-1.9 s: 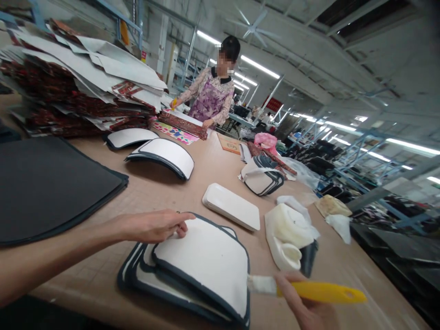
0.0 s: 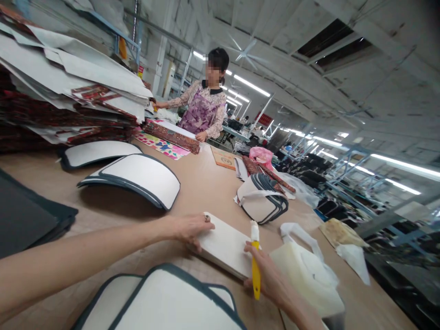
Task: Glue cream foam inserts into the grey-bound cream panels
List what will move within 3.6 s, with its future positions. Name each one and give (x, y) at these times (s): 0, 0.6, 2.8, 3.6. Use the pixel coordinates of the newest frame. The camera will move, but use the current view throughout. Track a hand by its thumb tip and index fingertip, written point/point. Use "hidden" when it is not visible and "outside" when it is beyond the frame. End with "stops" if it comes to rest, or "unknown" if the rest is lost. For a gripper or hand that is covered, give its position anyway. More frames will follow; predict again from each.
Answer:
yellow-handled glue brush: (256, 259) (290, 234) outside outside
cream foam insert: (227, 243) (243, 214) outside outside
left hand: (201, 255)/(213, 234) (206, 197)/(207, 196) outside/(150, 288) outside/(152, 299)
right hand: (253, 284)/(244, 252) (273, 242)/(269, 230) outside outside

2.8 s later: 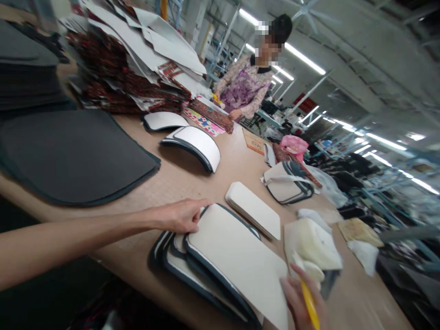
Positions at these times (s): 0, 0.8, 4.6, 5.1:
yellow-handled glue brush: (309, 303) (285, 289) hidden (212, 246)
cream foam insert: (241, 264) (230, 251) (209, 227) (227, 255)
left hand: (192, 229)/(214, 206) (201, 230)/(212, 213) (189, 253)/(190, 248) (193, 241)/(216, 228)
right hand: (279, 279)/(286, 268) (272, 274)/(274, 263) unknown

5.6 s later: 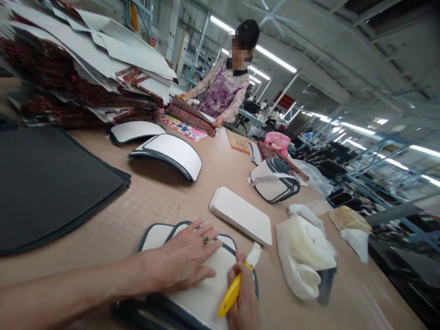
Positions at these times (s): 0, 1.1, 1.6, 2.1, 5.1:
yellow-handled glue brush: (239, 281) outside (257, 320) (267, 308) (239, 197)
cream foam insert: (206, 278) (207, 271) (213, 272) (203, 270) (184, 243)
grey-bound cream panel: (205, 280) (207, 278) (211, 276) (201, 276) (183, 245)
right hand: (232, 274)/(233, 261) outside unknown

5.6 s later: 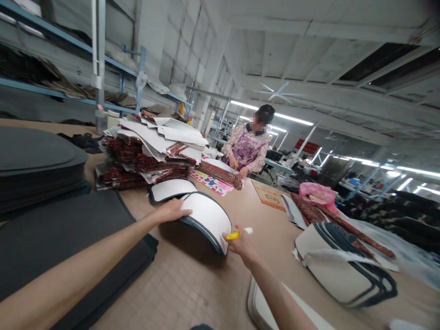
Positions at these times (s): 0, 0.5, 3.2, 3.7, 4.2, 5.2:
yellow-handled glue brush: (237, 235) (283, 206) hidden outside (328, 298) (283, 239)
left hand: (191, 211)/(183, 212) (202, 157)/(186, 137) unknown
right hand: (222, 233)/(228, 228) (264, 206)/(274, 207) unknown

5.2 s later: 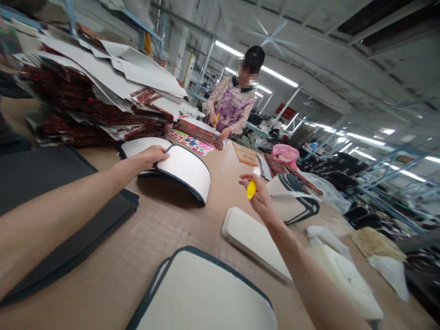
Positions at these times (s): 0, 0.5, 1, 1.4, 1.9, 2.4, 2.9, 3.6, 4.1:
yellow-handled glue brush: (253, 185) (296, 215) outside outside outside (349, 279) (265, 204) (280, 221) (317, 257)
grey-bound cream panel: (184, 170) (203, 211) (235, 283) (218, 303) (211, 309) (197, 284) stops
right hand: (242, 180)/(240, 179) (283, 203)/(281, 195) (324, 321)/(325, 283) (281, 318)/(285, 295) (276, 322)/(278, 301) (331, 258)/(317, 241) (256, 201)/(252, 204) (271, 219)/(267, 223) (305, 252)/(307, 259)

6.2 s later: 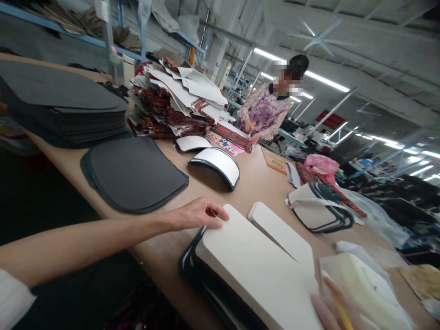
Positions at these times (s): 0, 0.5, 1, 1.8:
cream foam insert: (258, 275) (251, 265) (248, 273) (242, 263)
left hand: (222, 228)/(228, 223) (208, 241)/(218, 231) (205, 239)/(217, 232) (212, 234)/(218, 228)

